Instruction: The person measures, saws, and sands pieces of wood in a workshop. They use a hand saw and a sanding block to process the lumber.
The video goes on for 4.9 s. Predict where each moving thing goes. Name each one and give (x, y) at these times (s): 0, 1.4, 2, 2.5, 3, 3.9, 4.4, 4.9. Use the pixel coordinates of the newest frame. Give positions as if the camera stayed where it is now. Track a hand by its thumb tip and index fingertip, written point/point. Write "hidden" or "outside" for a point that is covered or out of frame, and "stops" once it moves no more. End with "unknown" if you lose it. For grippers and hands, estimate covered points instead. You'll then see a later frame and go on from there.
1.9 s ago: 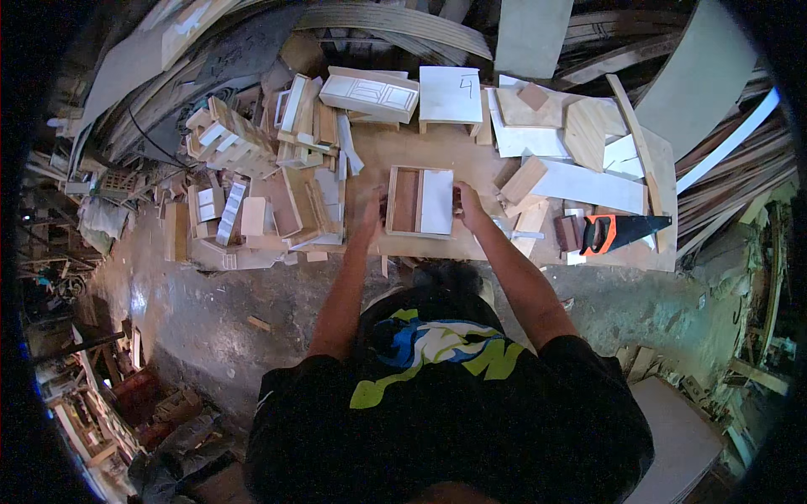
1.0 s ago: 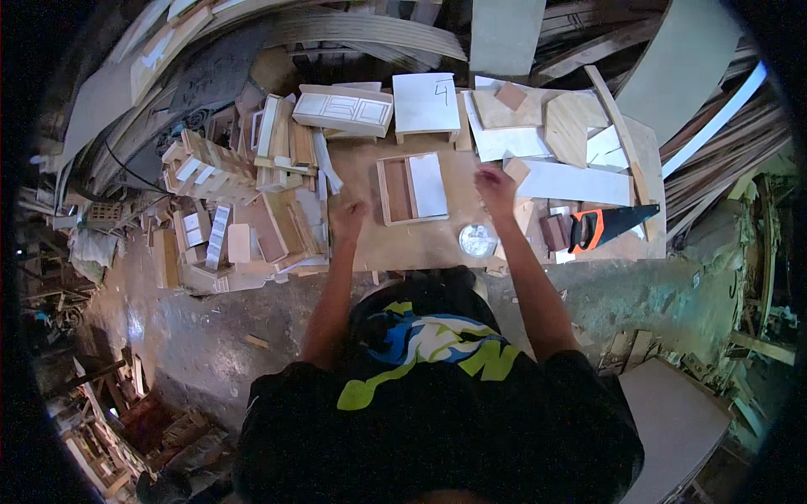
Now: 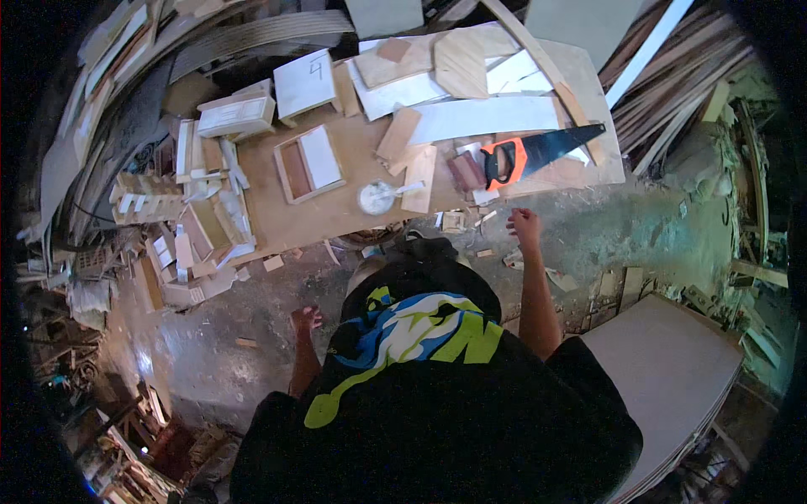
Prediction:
thin plywood panel with one white face: (479, 176) (479, 174) (296, 175) (304, 174) stops
left hand: (310, 300)/(315, 305) (319, 256)/(325, 259) (291, 194)/(289, 186) (295, 187)/(289, 183) (292, 186)/(289, 183) (298, 189)/(291, 182) stops
right hand: (513, 207)/(511, 211) (481, 205)/(474, 209) (322, 198)/(325, 203) (391, 238)/(387, 239) (424, 244)/(419, 245) (427, 251)/(425, 251) (429, 255)/(426, 256) (430, 257)/(427, 258)

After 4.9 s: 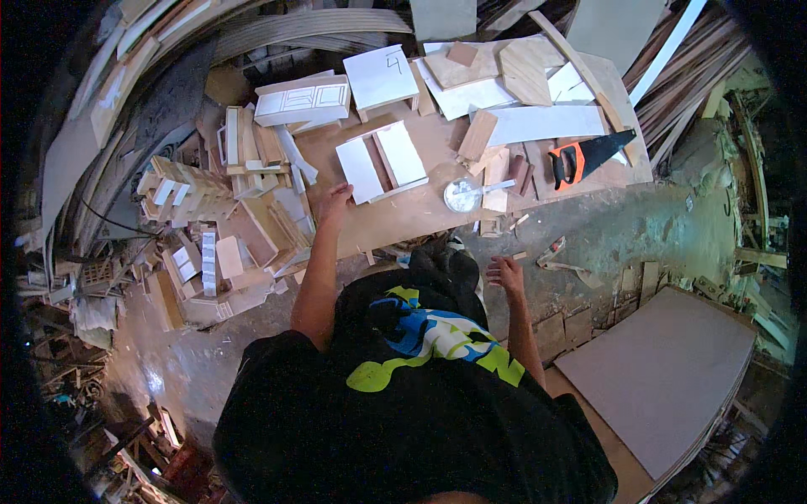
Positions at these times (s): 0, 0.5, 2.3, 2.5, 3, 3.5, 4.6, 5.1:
thin plywood panel with one white face: (359, 170) (359, 170) (360, 183) (361, 183) (360, 182) (371, 170) (449, 207) (353, 196)
left hand: (350, 186)/(350, 184) (348, 184)/(350, 185) (359, 188)/(354, 189) (359, 189)/(355, 190) (358, 188)/(356, 190) (371, 179)/(368, 178) (438, 189)/(435, 171) (336, 186)/(331, 173)
right hand: (498, 256)/(491, 257) (494, 256)/(487, 258) (404, 227)/(402, 239) (404, 227)/(402, 239) (396, 227)/(396, 235) (404, 205)/(404, 196) (475, 227)/(470, 234) (483, 220)/(484, 225)

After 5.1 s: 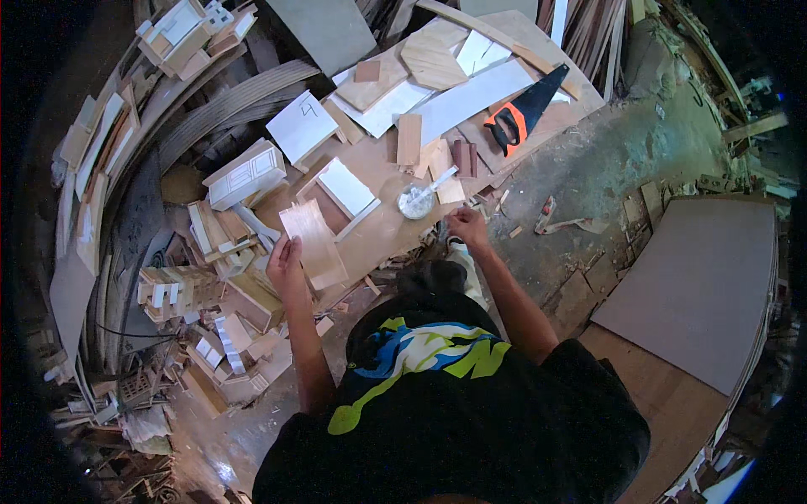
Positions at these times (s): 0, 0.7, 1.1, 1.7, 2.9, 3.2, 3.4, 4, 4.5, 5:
thin plywood panel with one white face: (314, 243) (341, 221) (330, 229) (329, 222) (328, 212) (327, 211) (316, 212) (319, 244) (421, 194) (505, 168)
hand saw with orange and black handle: (525, 111) (525, 111) (525, 111) (525, 111) (525, 111) (525, 111) (525, 111) (525, 111) (531, 104) (610, 195)
left hand: (295, 240)/(288, 231) (324, 213)/(317, 203) (314, 222)/(310, 211) (312, 223)/(311, 222) (313, 211)/(311, 212) (309, 212)/(308, 213) (301, 213)/(302, 211) (306, 231)/(311, 229) (408, 179)/(405, 179) (502, 161)/(507, 161)
right hand: (447, 216)/(451, 219) (490, 198)/(480, 206) (516, 214)/(514, 219) (528, 280)/(525, 285) (514, 289)/(512, 295) (513, 289)/(511, 293) (512, 276)/(507, 278) (488, 172)/(491, 162) (495, 133)/(503, 126) (580, 223)/(581, 225)

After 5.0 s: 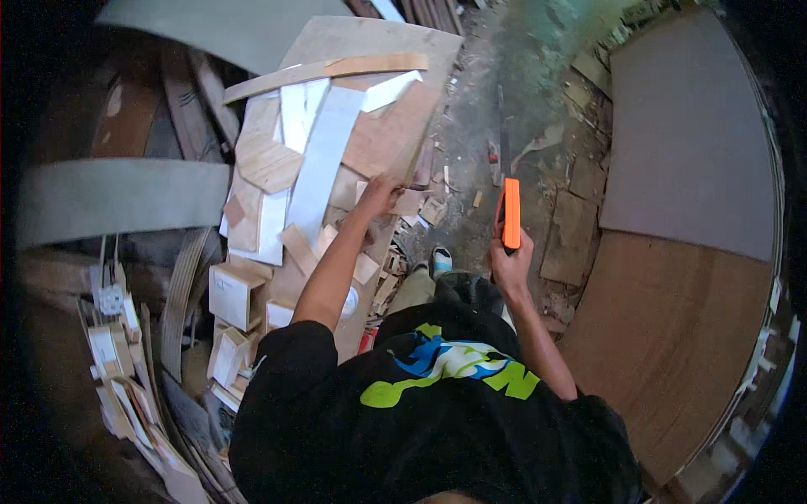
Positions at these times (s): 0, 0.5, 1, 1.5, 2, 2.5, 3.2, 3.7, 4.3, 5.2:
thin plywood panel with one white face: (406, 197) (399, 199) (388, 200) stops
hand saw with orange and black handle: (509, 189) (478, 233) (451, 245) (500, 278) (506, 295) (503, 290) (509, 306) (504, 264) (485, 254) (467, 265)
clear plastic glue cup with stick: (349, 300) (349, 300) (349, 300) (349, 300) (345, 294) (337, 218) (369, 40) stops
left hand: (400, 191)/(404, 187) (401, 194)/(406, 184) (400, 219)/(409, 187) (348, 268)/(331, 237) (364, 301)/(322, 279) (355, 230)/(307, 198) (380, 50)/(346, 23) (382, 55)/(353, 29) (384, 234)/(393, 200) (401, 204)/(403, 186)
right hand: (494, 235)/(497, 235) (464, 234)/(464, 249) (437, 249)/(440, 259) (495, 284)/(501, 291) (500, 299)/(510, 300) (496, 297)/(504, 298) (503, 318)/(506, 324) (500, 280)/(503, 288) (481, 258)/(481, 264) (456, 265)/(458, 277)

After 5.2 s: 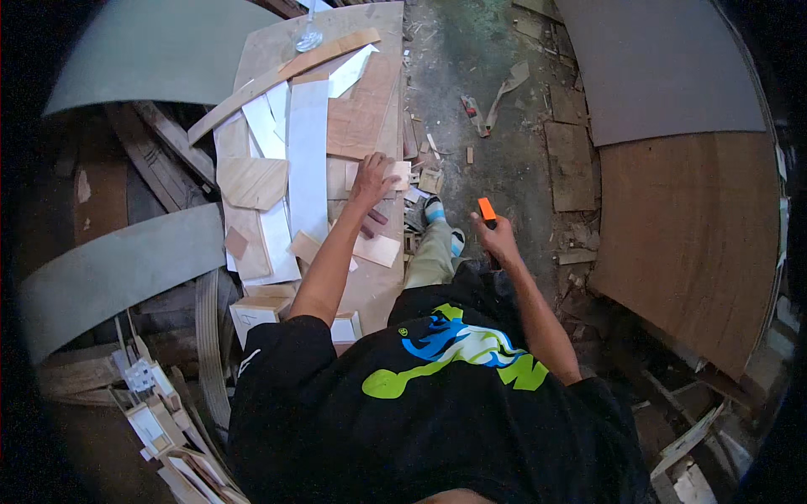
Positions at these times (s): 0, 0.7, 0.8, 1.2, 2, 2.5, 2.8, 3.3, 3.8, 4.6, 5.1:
hand saw with orange and black handle: (485, 212) (427, 161) (425, 160) (420, 164) (416, 148) (433, 137) (431, 149) (416, 160) (414, 161) (416, 171) (415, 173)
left hand: (396, 177)/(392, 159) (397, 155)/(398, 140) (397, 154)/(398, 137) (389, 157)/(386, 137) stops
right hand: (474, 217)/(480, 229) (422, 197)/(424, 211) (419, 196)/(422, 211) (413, 193)/(417, 209) (403, 167)/(408, 181) (423, 161)/(426, 175) (425, 175)/(428, 191) (408, 182)/(410, 196) (401, 186)/(405, 200) (400, 197)/(406, 212) (401, 196)/(406, 211)

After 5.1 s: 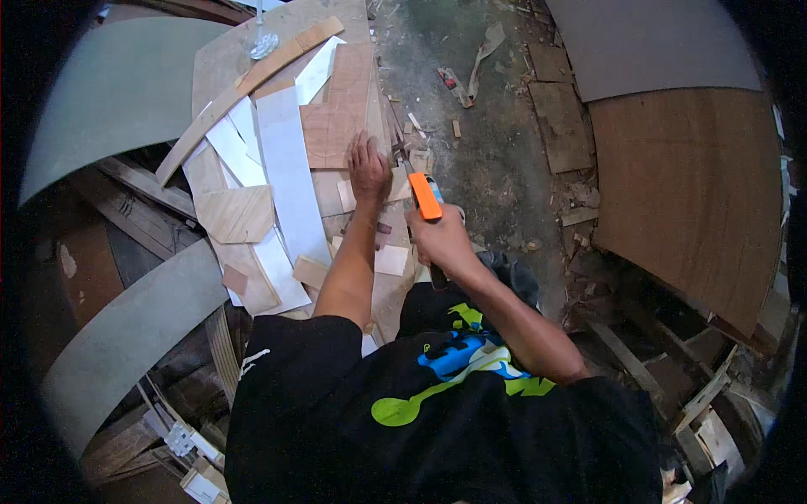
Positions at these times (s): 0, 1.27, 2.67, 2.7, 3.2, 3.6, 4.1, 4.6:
hand saw with orange and black handle: (417, 181) (420, 152) (412, 167) (413, 172) (416, 149) (416, 178) (422, 147) (418, 184)
right hand: (406, 210)/(414, 226) (401, 156)/(412, 172) (400, 189)/(407, 201) (401, 198)/(407, 211) (397, 162)/(408, 171) (404, 209)/(412, 224) (406, 158)/(422, 168) (408, 217)/(416, 229)

